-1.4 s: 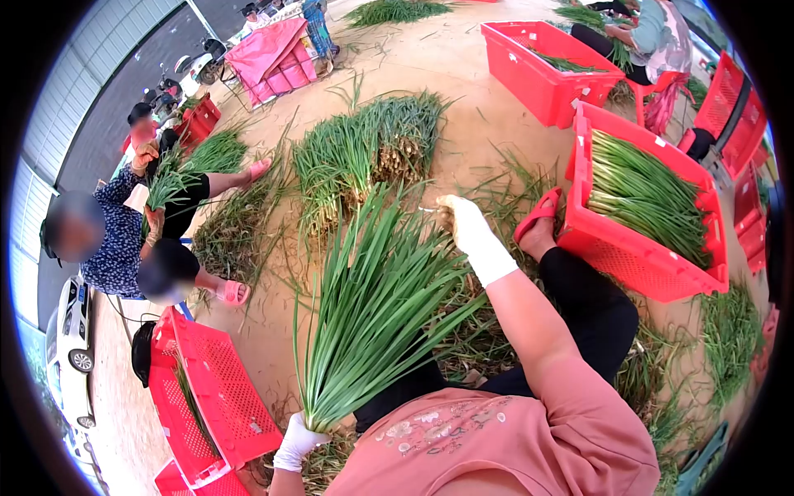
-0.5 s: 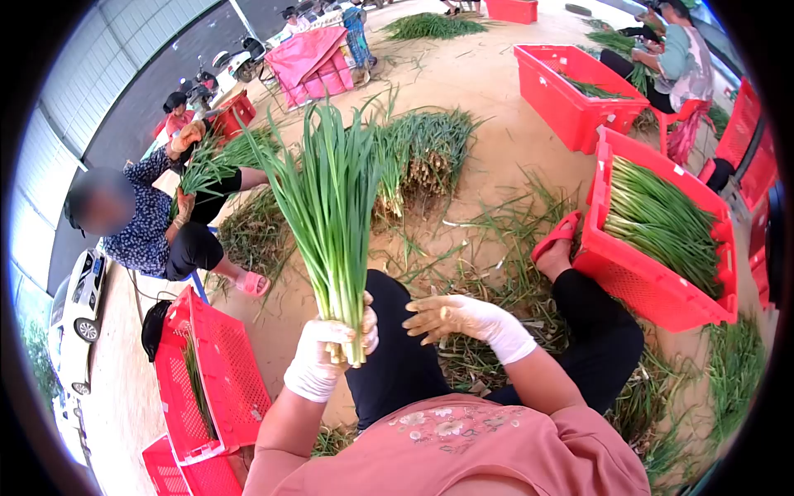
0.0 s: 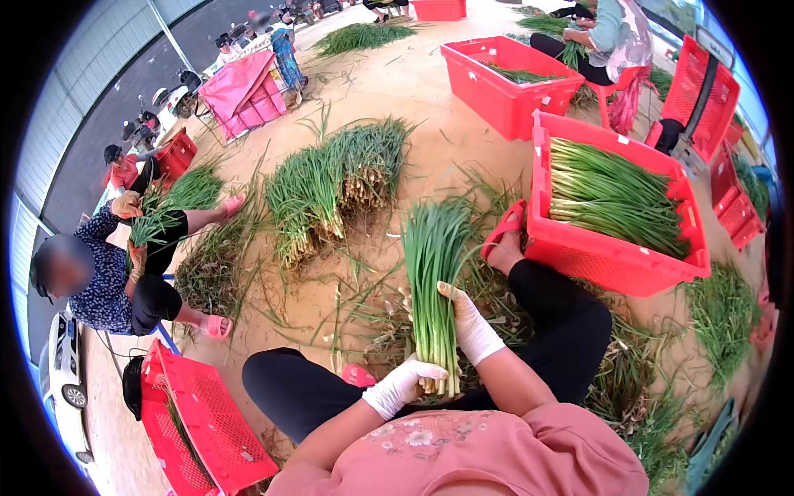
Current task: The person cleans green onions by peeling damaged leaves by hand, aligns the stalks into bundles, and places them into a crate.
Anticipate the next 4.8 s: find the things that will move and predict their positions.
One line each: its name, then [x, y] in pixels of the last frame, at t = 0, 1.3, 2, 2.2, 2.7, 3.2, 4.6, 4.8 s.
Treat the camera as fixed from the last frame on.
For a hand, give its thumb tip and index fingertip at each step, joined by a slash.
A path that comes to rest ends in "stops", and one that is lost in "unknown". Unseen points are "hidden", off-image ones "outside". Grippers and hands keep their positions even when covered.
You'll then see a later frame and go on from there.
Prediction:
bunch of green onions: [433, 291] [381, 255] [420, 263] [422, 262] [422, 261] [416, 262] [420, 260] [425, 259]
left hand: [444, 374]/[455, 359] [411, 306]/[403, 294] [433, 324]/[429, 308] [433, 325]/[429, 309] [435, 321]/[431, 306] [430, 321]/[426, 306] stops
right hand: [444, 284]/[413, 288] [407, 346]/[421, 321] [450, 224]/[445, 213] [455, 221]/[451, 208] [442, 238]/[436, 231] [465, 220]/[471, 205] [505, 196]/[505, 191] [490, 196]/[488, 186]

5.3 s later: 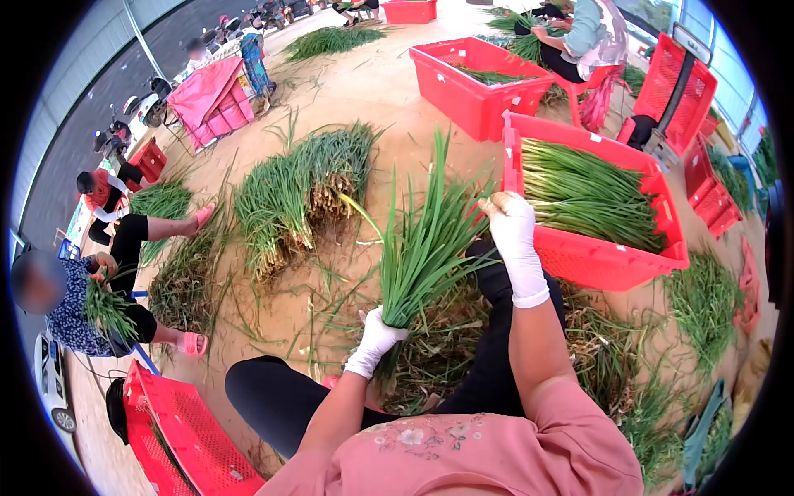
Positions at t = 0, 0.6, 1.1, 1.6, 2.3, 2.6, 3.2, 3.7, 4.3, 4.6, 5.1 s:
bunch of green onions: [412, 273] [403, 279] [401, 281] [396, 276] [386, 272] [397, 275] [398, 279] [394, 278] [368, 272] [375, 268] [392, 275]
left hand: [407, 331]/[405, 314] [406, 336]/[402, 319] [407, 339]/[404, 323] [405, 338]/[402, 323] [398, 332]/[395, 318] [402, 337]/[399, 323] [402, 338]/[400, 325] [401, 338]/[397, 323] [381, 332]/[378, 319] [376, 331]/[374, 316] [365, 329]/[358, 312]
right hand: [481, 206]/[489, 207] [435, 231]/[439, 223] [436, 244]/[436, 223] [433, 250]/[435, 212] [485, 200]/[487, 194] [436, 239]/[438, 225] [427, 249]/[428, 242] [429, 247]/[432, 243] [431, 247]/[424, 240] [472, 220]/[472, 205] [491, 233]/[491, 201]

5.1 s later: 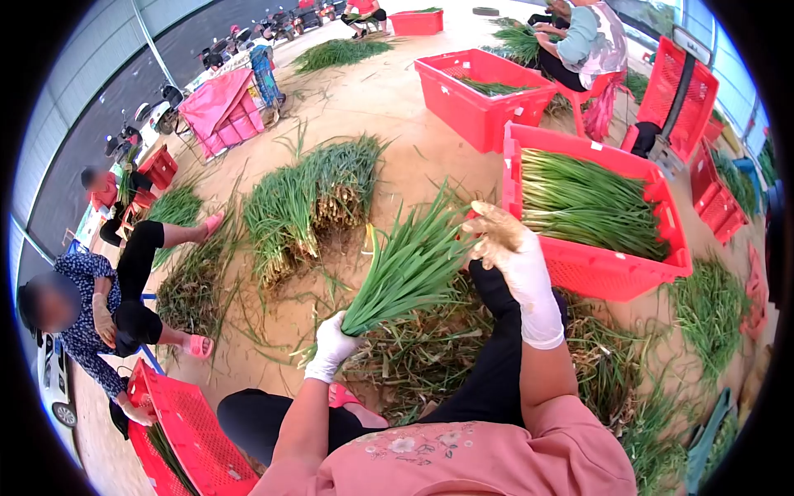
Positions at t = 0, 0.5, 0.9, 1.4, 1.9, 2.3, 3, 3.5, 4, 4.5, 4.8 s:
bunch of green onions: [391, 283] [398, 300] [388, 302] [385, 302] [385, 306] [373, 309] [354, 295] [338, 269] [347, 290] [346, 294] [346, 285]
left hand: [363, 334]/[357, 318] [366, 339]/[359, 325] [357, 342]/[348, 330] [357, 341]/[347, 328] [353, 341]/[346, 329] [347, 340]/[339, 326] [337, 333]/[325, 321] [372, 310]/[350, 295] [351, 314]/[365, 289] [342, 308]/[357, 291] [343, 303]/[355, 288]
right hand: [478, 240]/[478, 209] [475, 230]/[468, 238] [472, 238]/[470, 232] [470, 242]/[470, 239] [463, 250]/[464, 246] [404, 284]/[407, 265] [454, 303]/[435, 293] [366, 347]/[365, 323] [388, 352]/[369, 333] [381, 313]/[375, 319] [382, 307]/[376, 301]

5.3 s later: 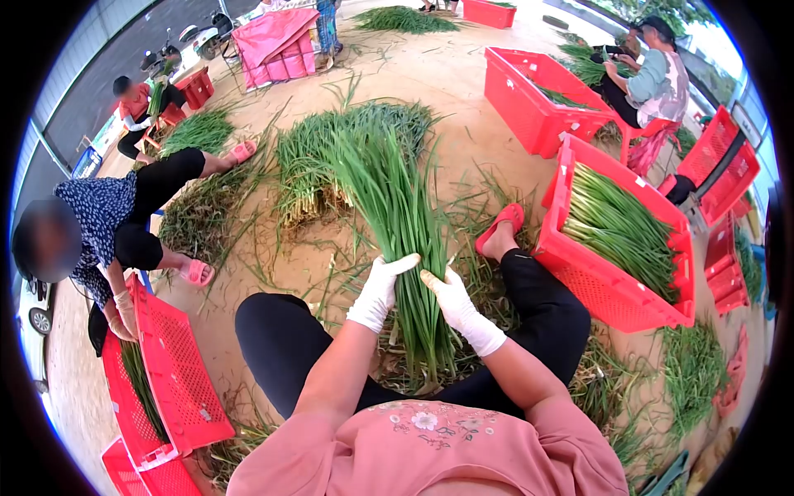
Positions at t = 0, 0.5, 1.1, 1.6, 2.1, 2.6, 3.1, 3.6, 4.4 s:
bunch of green onions: [403, 242] [396, 249] [399, 256] [400, 255] [398, 241] [405, 230] [420, 241] [430, 244] [426, 234]
left hand: [412, 256]/[411, 246] [404, 264]/[403, 254] [403, 264]/[405, 262] [404, 266]/[408, 262] [410, 265]/[408, 251] [435, 281]/[425, 264] [433, 293]/[430, 278] [438, 302]/[436, 280] [429, 285]/[426, 275]
right hand: [425, 273]/[422, 263] [439, 264]/[433, 261] [436, 268]/[437, 263] [435, 266]/[433, 261] [409, 293]/[415, 262] [412, 305]/[413, 273] [481, 260]/[474, 245] [470, 240]/[478, 229] [498, 233]/[497, 223]

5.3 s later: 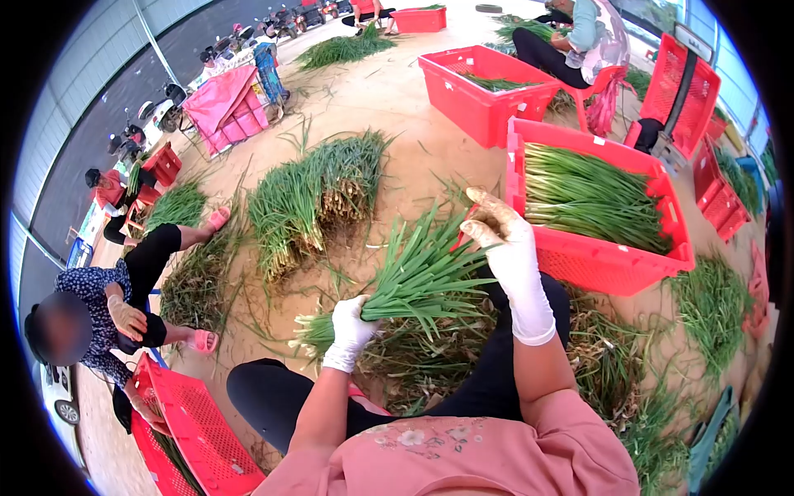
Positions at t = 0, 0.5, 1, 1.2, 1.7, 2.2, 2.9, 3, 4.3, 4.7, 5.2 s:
bunch of green onions: [399, 283] [394, 302] [388, 305] [380, 301] [384, 300] [349, 287] [289, 254] [265, 261] [304, 260] [311, 259] [326, 272]
left hand: [380, 317]/[373, 301] [372, 323]/[367, 305] [368, 323]/[361, 304] [364, 321]/[355, 303] [367, 322]/[358, 304] [319, 301]/[309, 278] [299, 302]/[290, 288] [294, 303]/[287, 291] [329, 321]/[317, 276] [334, 321]/[328, 285] [343, 323]/[341, 303]
right hand: [465, 229]/[470, 198] [451, 269]/[449, 256] [439, 252]/[437, 253] [429, 272]/[434, 267] [424, 280]/[426, 270] [513, 220]/[514, 207] [454, 228]/[450, 238] [435, 245]/[435, 239] [335, 238]/[335, 234] [366, 208]/[366, 200] [298, 238]/[299, 223]

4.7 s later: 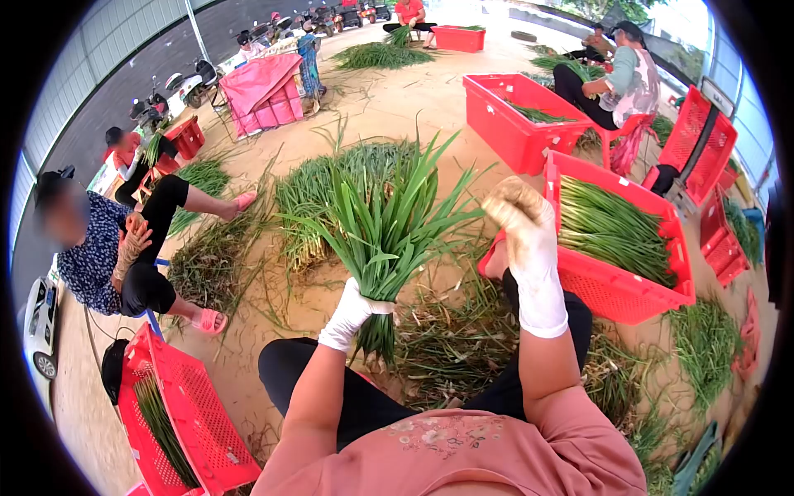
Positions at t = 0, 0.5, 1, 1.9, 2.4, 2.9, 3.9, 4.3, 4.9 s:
bunch of green onions: [380, 248] [391, 263] [394, 261] [407, 265] [398, 246] [375, 235] [630, 274] [637, 284] [612, 248]
left hand: [395, 311]/[390, 276] [401, 315]/[401, 295] [403, 315]/[404, 295] [409, 319]/[411, 295] [398, 293]/[397, 280] [380, 279]/[375, 266] [604, 293]/[591, 218] [614, 310]/[610, 276] [406, 252]/[400, 252]
right hand: [491, 204]/[491, 197] [401, 221]/[403, 208] [410, 220]/[408, 201] [416, 225]/[423, 216] [453, 246]/[466, 208] [481, 222]/[488, 215] [639, 282]/[626, 249] [653, 283]/[641, 267] [609, 226]/[608, 233]

